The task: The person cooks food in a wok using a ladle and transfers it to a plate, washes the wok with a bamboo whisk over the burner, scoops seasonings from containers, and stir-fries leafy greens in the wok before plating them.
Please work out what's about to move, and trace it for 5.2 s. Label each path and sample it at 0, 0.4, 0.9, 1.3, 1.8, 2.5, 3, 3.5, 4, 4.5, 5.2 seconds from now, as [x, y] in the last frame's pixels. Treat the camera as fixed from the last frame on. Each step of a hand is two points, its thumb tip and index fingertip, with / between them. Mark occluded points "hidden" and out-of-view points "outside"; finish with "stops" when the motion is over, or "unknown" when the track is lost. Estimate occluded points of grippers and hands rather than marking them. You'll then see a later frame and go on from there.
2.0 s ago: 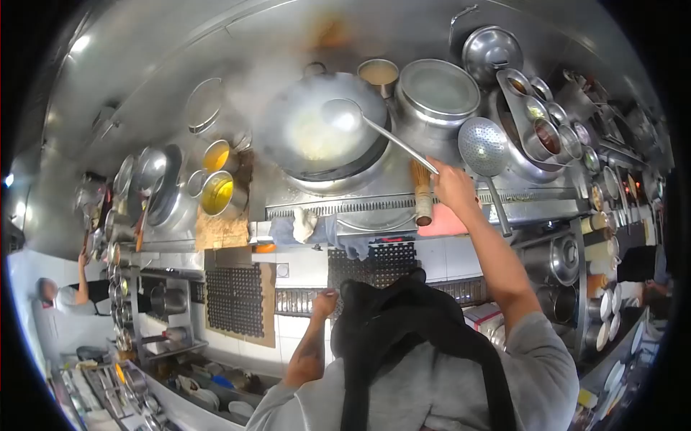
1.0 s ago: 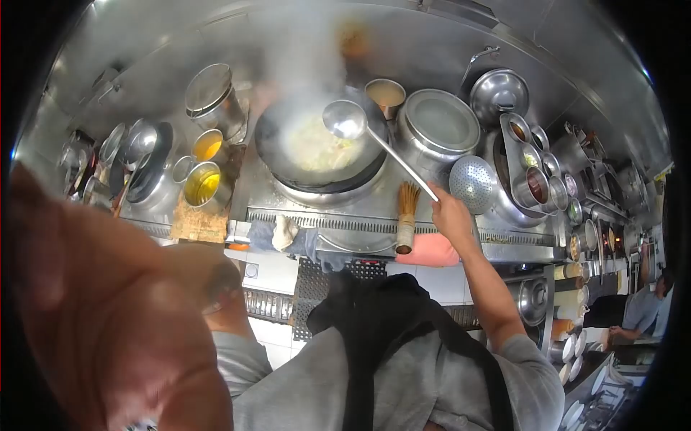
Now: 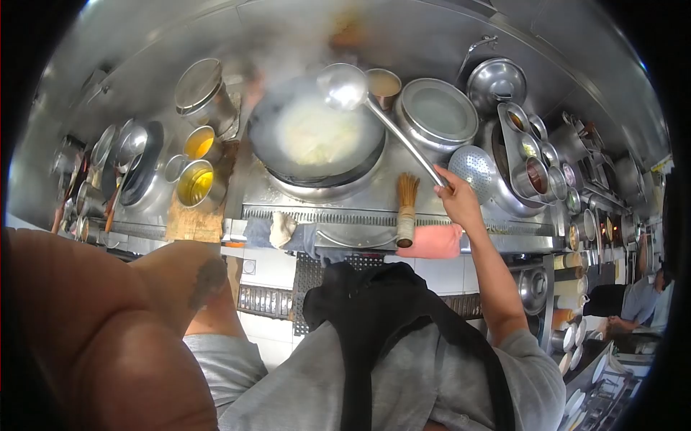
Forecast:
long steel ladle with wooden handle: [343, 86] [346, 110] [331, 112] [342, 96] [388, 128] [427, 188] [465, 207] [490, 232] [479, 106] [472, 112] [485, 106]
right hand: [439, 190]/[439, 168] [436, 192]/[433, 172] [415, 191]/[413, 173] [451, 195]/[444, 173] [599, 249]/[589, 223] [616, 268]/[607, 244] [612, 264]/[605, 240] [610, 256]/[603, 232] [503, 252]/[504, 242] [477, 183]/[476, 182] [486, 237]/[485, 226]

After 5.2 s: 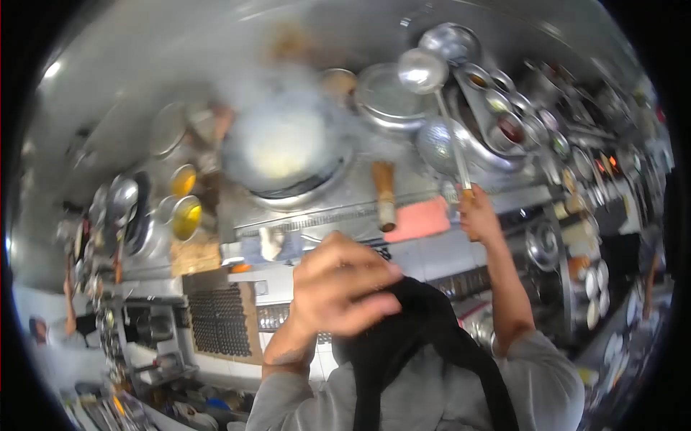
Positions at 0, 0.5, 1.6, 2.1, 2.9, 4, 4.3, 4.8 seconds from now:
long steel ladle with wooden handle: [422, 71] [575, 109] [594, 152] [593, 149] [597, 148] [540, 100] [533, 115] [527, 131]
left hand: [399, 300]/[392, 269] [556, 248]/[556, 217] [577, 157]/[575, 162] [578, 159]/[577, 164] [580, 162]/[579, 166] [488, 266]/[468, 265] [494, 245]/[492, 253] [491, 229]/[487, 228]
right hand: [461, 200]/[459, 189] [561, 213]/[556, 203] [597, 198]/[599, 199] [604, 194]/[605, 195] [609, 195]/[608, 197] [584, 165]/[570, 161] [572, 158]/[561, 161] [573, 182]/[562, 184]

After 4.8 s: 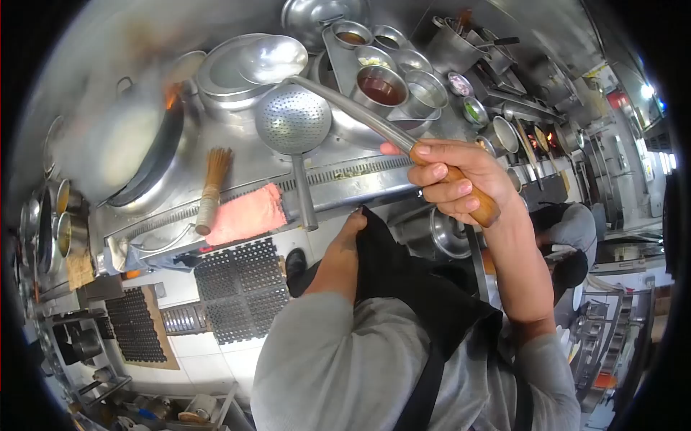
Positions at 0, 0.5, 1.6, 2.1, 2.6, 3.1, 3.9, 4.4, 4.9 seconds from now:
long steel ladle with wooden handle: [272, 59] [261, 101] [85, 144] [82, 144] [83, 165] [76, 165] [76, 172] [67, 166] [95, 111]
large black wok: [124, 145] [124, 145] [124, 145] [124, 145] [139, 141] [143, 142] [144, 139] [145, 140] [131, 146]
left hand: [370, 216]/[367, 215] [376, 212]/[372, 211] [185, 344]/[190, 345] [93, 241]/[94, 239] [101, 198]/[100, 200] stops
right hand: [425, 143]/[396, 149] [399, 161]/[372, 169] [131, 159]/[128, 170] [116, 181]/[125, 186] [119, 202]/[127, 184] [103, 221]/[113, 200] [103, 225]/[113, 203] [106, 235]/[105, 208] [157, 250]/[155, 246]

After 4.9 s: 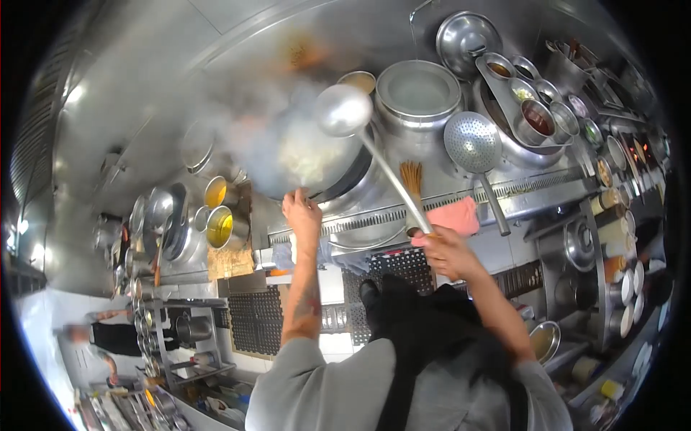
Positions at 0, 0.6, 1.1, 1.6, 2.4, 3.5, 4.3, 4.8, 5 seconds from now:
long steel ladle with wooden handle: [343, 110] [641, 128] [627, 142] [629, 137] [638, 148] [298, 131] [273, 161] [276, 156] [278, 140]
left hand: [316, 198]/[311, 196] [599, 192]/[599, 188] [615, 162]/[615, 150] unknown
right hand: [426, 240]/[419, 238] [635, 212]/[634, 207] [630, 196]/[635, 187] [640, 186]/[641, 178] [641, 191]/[641, 192] [364, 168]/[363, 149] [336, 204]/[339, 193] [351, 205]/[349, 186] [338, 200]/[336, 178]

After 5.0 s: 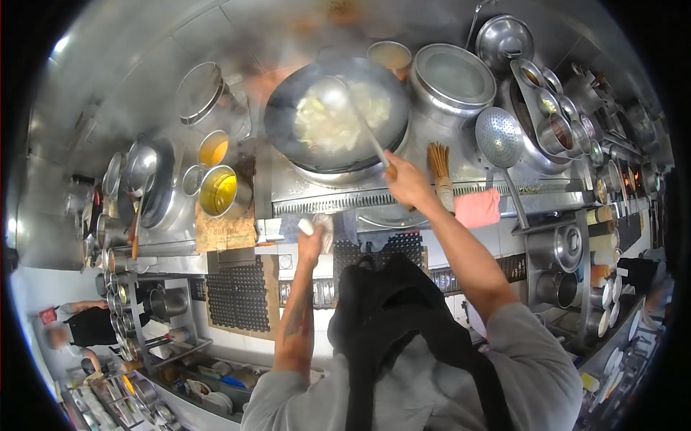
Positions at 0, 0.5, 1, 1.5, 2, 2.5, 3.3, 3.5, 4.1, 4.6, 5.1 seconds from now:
long steel ladle with wooden handle: [331, 93] [324, 115] [333, 130] [320, 119] [343, 42] [446, 53] [385, 58] [344, 91] [323, 102] [307, 117] [365, 112]
small white cloth: [320, 230] [322, 258] [309, 267] [326, 229] [330, 174] [334, 170] [332, 187] [338, 172] stops
left hand: [324, 228]/[319, 229] [318, 262]/[329, 244] [308, 270]/[318, 257] [320, 225]/[338, 215] [324, 155]/[336, 158] [329, 161]/[337, 160] [323, 172]/[338, 171] [331, 158]/[343, 158] stops
right hand: [395, 173]/[394, 149] [396, 190]/[393, 169] [391, 186]/[391, 170] [389, 183]/[387, 170] [418, 201]/[418, 184] [472, 124]/[468, 125] [463, 113]/[461, 118] [401, 155]/[402, 138] [383, 173]/[381, 162] [390, 202]/[393, 181] [385, 237]/[380, 229]

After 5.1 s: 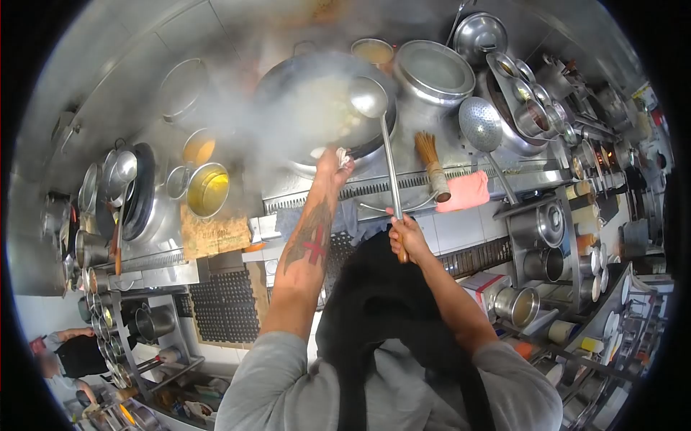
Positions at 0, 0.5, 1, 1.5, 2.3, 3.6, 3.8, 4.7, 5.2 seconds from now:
long steel ladle with wooden handle: [367, 98] [366, 99] [387, 54] [378, 17] outside outside outside outside outside
large black wok: [324, 105] [328, 100] [349, 93] [369, 158] outside outside outside outside outside
small white cloth: [340, 157] [338, 156] [346, 159] [398, 216] outside outside outside outside outside
left hand: [336, 144]/[341, 145] [334, 146]/[339, 146] [341, 148]/[347, 148] [388, 208]/[394, 203] outside outside outside outside outside
right hand: [394, 218]/[386, 212] [403, 218]/[397, 217] [457, 156]/[449, 151] [483, 130]/[473, 121] [388, 414]/[373, 416] outside outside outside outside

